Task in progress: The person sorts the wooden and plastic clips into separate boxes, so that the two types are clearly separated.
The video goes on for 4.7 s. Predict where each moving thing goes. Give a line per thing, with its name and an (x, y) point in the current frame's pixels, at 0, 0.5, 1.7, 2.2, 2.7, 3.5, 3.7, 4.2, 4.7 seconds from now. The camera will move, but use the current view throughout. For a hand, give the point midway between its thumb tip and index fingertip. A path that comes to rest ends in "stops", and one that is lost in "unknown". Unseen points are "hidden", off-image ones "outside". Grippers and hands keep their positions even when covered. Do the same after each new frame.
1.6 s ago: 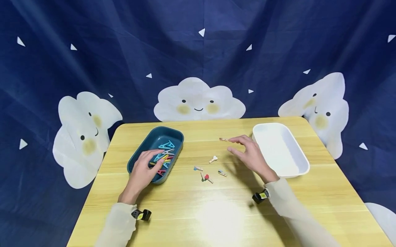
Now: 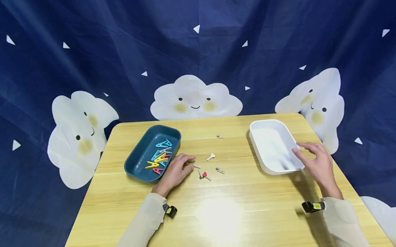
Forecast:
small wooden clip with blue heart: (197, 166) (197, 166) (198, 167) (199, 166) (216, 158) (245, 150) (254, 151) (269, 161) (266, 168)
white plastic box: (277, 146) (277, 146) (277, 146) (277, 146) (277, 146) (274, 148) (272, 150) (270, 152) (268, 153)
left hand: (194, 163) (194, 164) (195, 168) (196, 166) (214, 158) (243, 150) (251, 150) (267, 159) (268, 165)
right hand: (295, 147) (297, 154) (293, 160) (293, 160) (293, 160) (292, 163) (290, 164) (288, 167) (287, 167)

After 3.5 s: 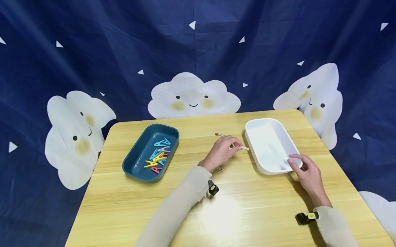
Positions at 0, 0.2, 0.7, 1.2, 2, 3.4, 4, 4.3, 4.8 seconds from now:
small wooden clip with blue heart: (244, 148) (252, 149) (267, 159) (265, 165) stops
small wooden clip with green heart: (199, 173) (199, 173) (199, 173) (199, 173) hidden (200, 174) (203, 171) (206, 168) (221, 162)
white plastic box: (273, 145) (270, 147) (268, 150) stops
left hand: (242, 148) (250, 148) (265, 157) (266, 162) (247, 156) (198, 170) (198, 169) (203, 166) (218, 160)

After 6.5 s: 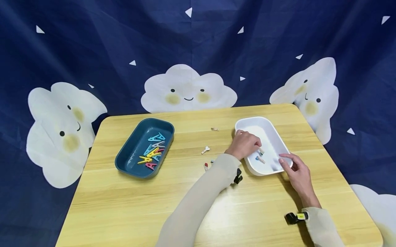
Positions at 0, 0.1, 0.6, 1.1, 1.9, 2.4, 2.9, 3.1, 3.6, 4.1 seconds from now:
small wooden clip with red heart: (206, 167) (206, 167) (206, 167) (206, 167) (206, 167) (206, 167) (206, 169) (208, 170) (208, 168) (216, 165)
left hand: (260, 146) (259, 146) (259, 142) (247, 141) (217, 148) (206, 161) (205, 166) (206, 168) (206, 166) (216, 160)

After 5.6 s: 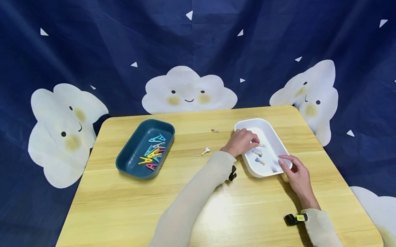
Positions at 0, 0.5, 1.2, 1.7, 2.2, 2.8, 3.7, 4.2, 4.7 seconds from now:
small wooden clip with white heart: (205, 151) (205, 151) (205, 151) (205, 151) hidden hidden (206, 152) (216, 146) (241, 140)
left hand: (258, 145) (256, 145) (256, 143) (253, 139) (237, 143) (212, 145) (205, 153) (215, 148) (237, 139)

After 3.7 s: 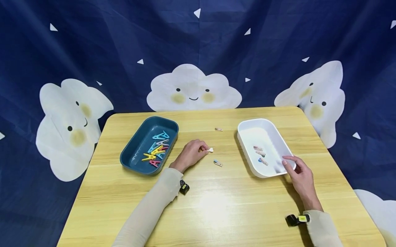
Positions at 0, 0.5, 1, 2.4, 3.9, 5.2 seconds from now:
small wooden clip with white heart: (209, 150) (220, 145) (245, 140) (258, 142) (252, 143) (252, 143)
left hand: (208, 152) (218, 147) (241, 139) (256, 139) (244, 137) (218, 159)

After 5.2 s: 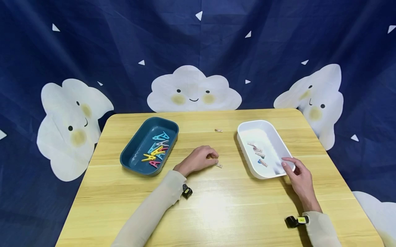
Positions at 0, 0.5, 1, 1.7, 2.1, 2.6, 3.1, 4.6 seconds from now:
small wooden clip with light blue heart: (218, 165) (218, 165) (220, 162) (248, 151) (262, 150) (269, 156) (265, 164) (261, 167)
left hand: (218, 160) (216, 165) (219, 161) (245, 150) (260, 149) (267, 156) (262, 161) (239, 139)

